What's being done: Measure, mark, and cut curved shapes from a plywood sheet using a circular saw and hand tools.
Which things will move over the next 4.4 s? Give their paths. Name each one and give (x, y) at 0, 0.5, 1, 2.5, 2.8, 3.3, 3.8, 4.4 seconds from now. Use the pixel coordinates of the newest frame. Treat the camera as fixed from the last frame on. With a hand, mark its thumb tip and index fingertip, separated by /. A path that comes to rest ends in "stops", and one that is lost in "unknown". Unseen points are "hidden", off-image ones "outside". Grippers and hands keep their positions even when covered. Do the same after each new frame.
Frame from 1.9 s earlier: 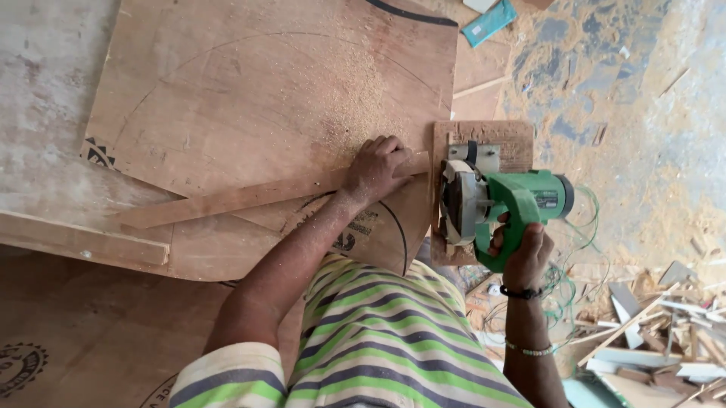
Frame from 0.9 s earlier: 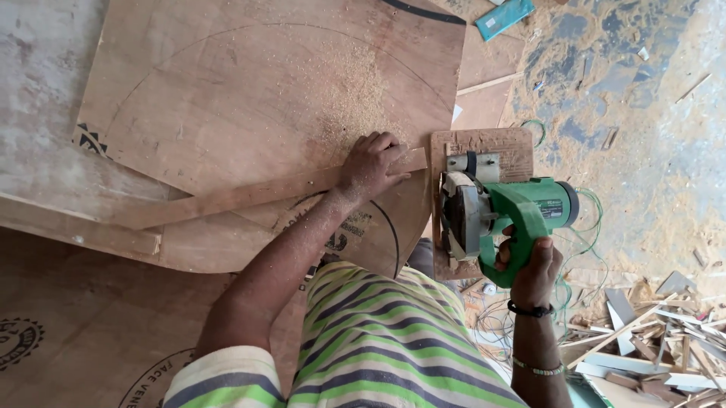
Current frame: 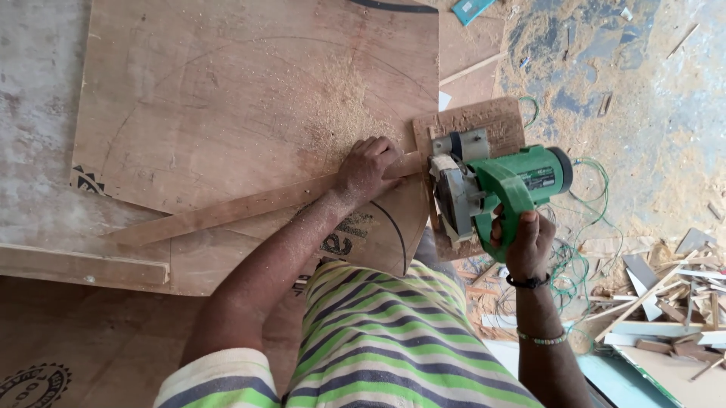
green circular saw: (488, 184) (486, 161) (477, 112) (509, 44) (552, 157) (558, 192) (544, 166) (549, 187)
plywood sheet with pencilled curve: (272, 113) (272, 113) (272, 113) (272, 113) (272, 113) (219, 130) (250, 144) (285, 133)
long pointed wooden strip: (267, 202) (266, 197) (260, 201) (260, 193) (247, 182) stops
left hand: (403, 182)/(397, 155) (402, 179)/(399, 152) (402, 180)/(398, 148) (402, 179)/(392, 144) (337, 223)/(313, 221) (322, 209)/(315, 227) (323, 252)/(313, 262) (320, 259)/(302, 266)
right hand: (532, 212)/(499, 210) (530, 186)/(496, 186) (520, 129)/(485, 137) outside/(554, 10) (592, 121)/(585, 131) (609, 169)/(596, 183) (591, 134)/(580, 150) (597, 165)/(583, 175)

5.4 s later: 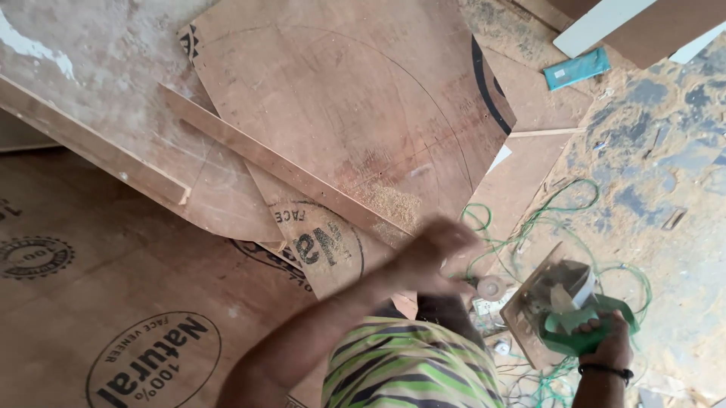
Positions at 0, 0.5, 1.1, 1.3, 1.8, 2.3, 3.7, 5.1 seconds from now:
green circular saw: (564, 309) (511, 314) (474, 321) (478, 320) (502, 329) (472, 342) (429, 332) (529, 354)
plywood sheet with pencilled curve: (346, 119) (323, 127) (330, 142) stops
long pointed wooden strip: (293, 173) (276, 186) (281, 217) (283, 215) (289, 190) (297, 191) (288, 181) (282, 127)
left hand: (470, 299)/(483, 252) (395, 230)/(392, 198) (399, 176)/(388, 148) (401, 179)/(388, 151) (403, 254)/(407, 224) (395, 269)/(405, 244) (391, 261)/(400, 239) (433, 208)/(443, 174)
right hand: (616, 311)/(600, 313) (560, 322)/(546, 322) (518, 328)/(506, 325) (519, 327)/(507, 324) (558, 368)/(522, 343) (516, 393)/(478, 360) (442, 386)/(424, 355) (590, 394)/(548, 364)

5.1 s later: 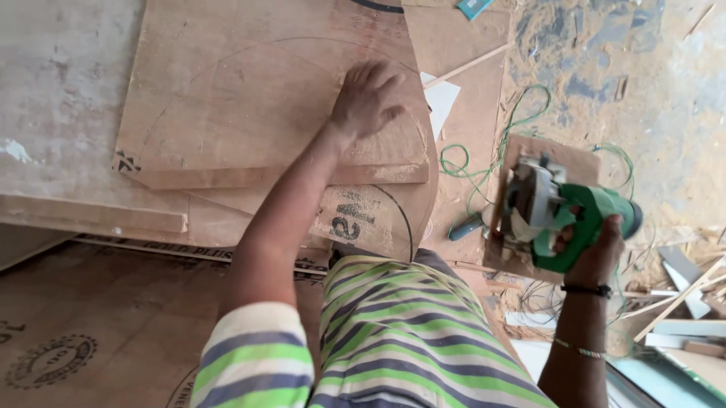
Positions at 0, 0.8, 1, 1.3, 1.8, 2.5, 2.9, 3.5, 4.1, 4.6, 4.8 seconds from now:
green circular saw: (554, 212) (509, 287) (478, 270) (467, 231) (456, 205) (459, 189) (461, 173) (471, 127) (489, 48) (509, 18) (494, 114)
plywood sheet with pencilled curve: (278, 113) (278, 113) (278, 113) (278, 113) (278, 113) (278, 113) (278, 113) (278, 113) (278, 113) (281, 43) (273, 53)
long pointed wooden strip: (270, 177) (270, 177) (270, 177) (270, 177) (261, 137) (255, 147) (252, 148) (254, 147) (257, 146) (253, 146) (249, 157)
left hand: (410, 119)/(406, 85) (425, 120)/(404, 105) (427, 125)/(407, 112) (395, 161)/(409, 110) (387, 173)/(383, 146) (384, 183)/(383, 156) (385, 188)/(387, 159) (390, 192)/(388, 161) (389, 192)/(387, 160) (383, 184)/(383, 153) (386, 162)/(376, 132)
right hand: (622, 217)/(574, 213) (572, 337)/(543, 308) (545, 314)/(519, 286) (526, 264)/(486, 247) (496, 228)/(464, 225) (485, 222)/(458, 218) (490, 206)/(465, 201) (501, 151)/(473, 153) (530, 51)/(493, 68) (579, 18)/(532, 26) (565, 121)/(520, 124)

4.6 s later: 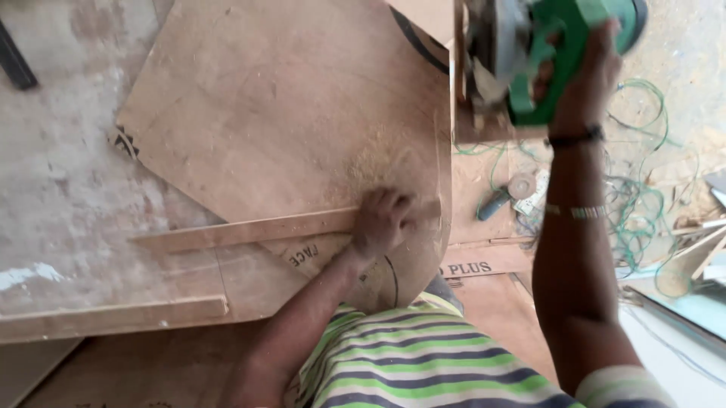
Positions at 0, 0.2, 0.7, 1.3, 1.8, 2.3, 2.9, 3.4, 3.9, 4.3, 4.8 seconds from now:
green circular saw: (531, 45) (536, 152) (498, 222) (496, 209) (498, 210) (499, 203) (495, 166) (484, 79) outside (514, 166) (501, 192)
plywood sheet with pencilled curve: (295, 130) (291, 139) (288, 144) (290, 147) (290, 147) (290, 147) (290, 147) (290, 147) (295, 128) (269, 137) (277, 134)
long pointed wooden strip: (286, 227) (281, 248) (276, 257) (278, 253) (282, 255) (282, 251) (283, 250) (280, 238) (273, 239) (249, 253) (269, 251)
left hand: (424, 231)/(417, 201) (422, 211)/(405, 182) (413, 204)/(396, 178) (406, 198)/(398, 184) (415, 206)/(400, 186) (418, 206)/(400, 184) (421, 208)/(405, 181) (423, 212)/(405, 183) (426, 212)/(409, 185) (414, 197)/(397, 173) (411, 180)/(389, 159)
right hand: (617, 36)/(560, 48) (625, 155)/(568, 157) (544, 249)/(509, 242) (542, 239)/(508, 232) (541, 245)/(505, 235) (540, 236)/(505, 226) (537, 190)/(501, 186) (536, 77)/(493, 94) outside (598, 159)/(543, 166) (553, 199)/(515, 203)

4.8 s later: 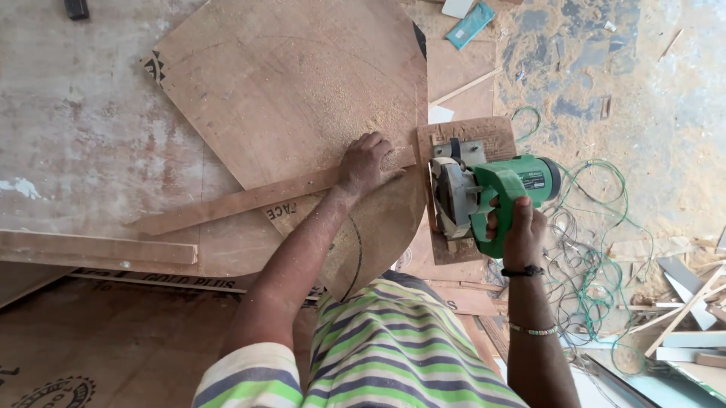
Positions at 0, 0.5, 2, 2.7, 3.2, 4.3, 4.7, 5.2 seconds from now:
green circular saw: (483, 190) (464, 177) (457, 32) (471, 29) (496, 184) (518, 245) (488, 271) (482, 264)
plywood sheet with pencilled curve: (304, 111) (304, 111) (304, 111) (295, 108) (296, 116) (306, 145) stops
long pointed wooden strip: (270, 194) (312, 187) (273, 205) (268, 204) (262, 207) (276, 220) (273, 223) (269, 216)
left hand: (405, 175)/(389, 153) (391, 178)/(383, 159) (406, 192)/(390, 165) (393, 186)/(384, 165) (388, 183)/(374, 159) (399, 240)/(399, 211) (399, 235)/(396, 206) (401, 234)/(402, 205)
right hand: (527, 197)/(495, 204) (493, 199)/(468, 214) (491, 14)/(461, 46) outside/(490, 7) (562, 175)/(520, 180) (584, 271)/(542, 262) (533, 313)/(498, 297) (517, 304)/(487, 289)

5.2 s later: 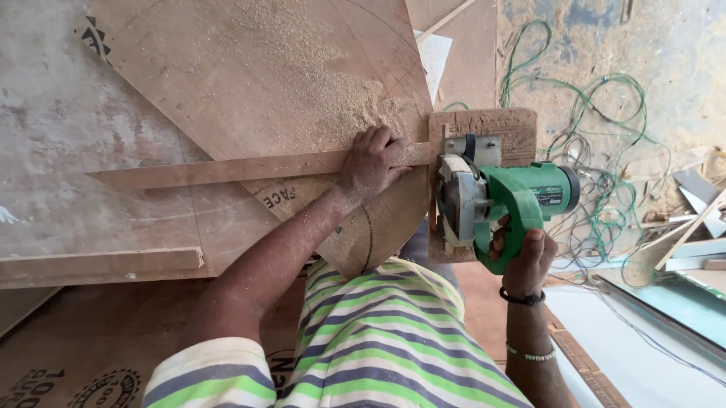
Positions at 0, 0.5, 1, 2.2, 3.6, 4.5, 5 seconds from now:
green circular saw: (499, 195) (500, 143) (501, 180) (509, 147) (503, 143) (549, 181) (566, 194)
plywood sheet with pencilled curve: (284, 77) (284, 77) (291, 71) (298, 77) (301, 77) (293, 47) (302, 70)
long pointed wooden strip: (261, 168) (260, 166) (269, 179) (270, 181) (275, 186) (269, 140) (269, 140)
left hand: (407, 174)/(406, 142) (399, 168)/(408, 145) (411, 152)/(399, 124) (407, 141)/(397, 112) (406, 131)/(387, 104) (327, 209)/(337, 223) (277, 253)/(290, 267)
right hand: (540, 233)/(504, 222) (549, 158)/(513, 160) (554, 199)/(517, 197) (573, 144)/(534, 146) (553, 143)/(515, 149) unknown

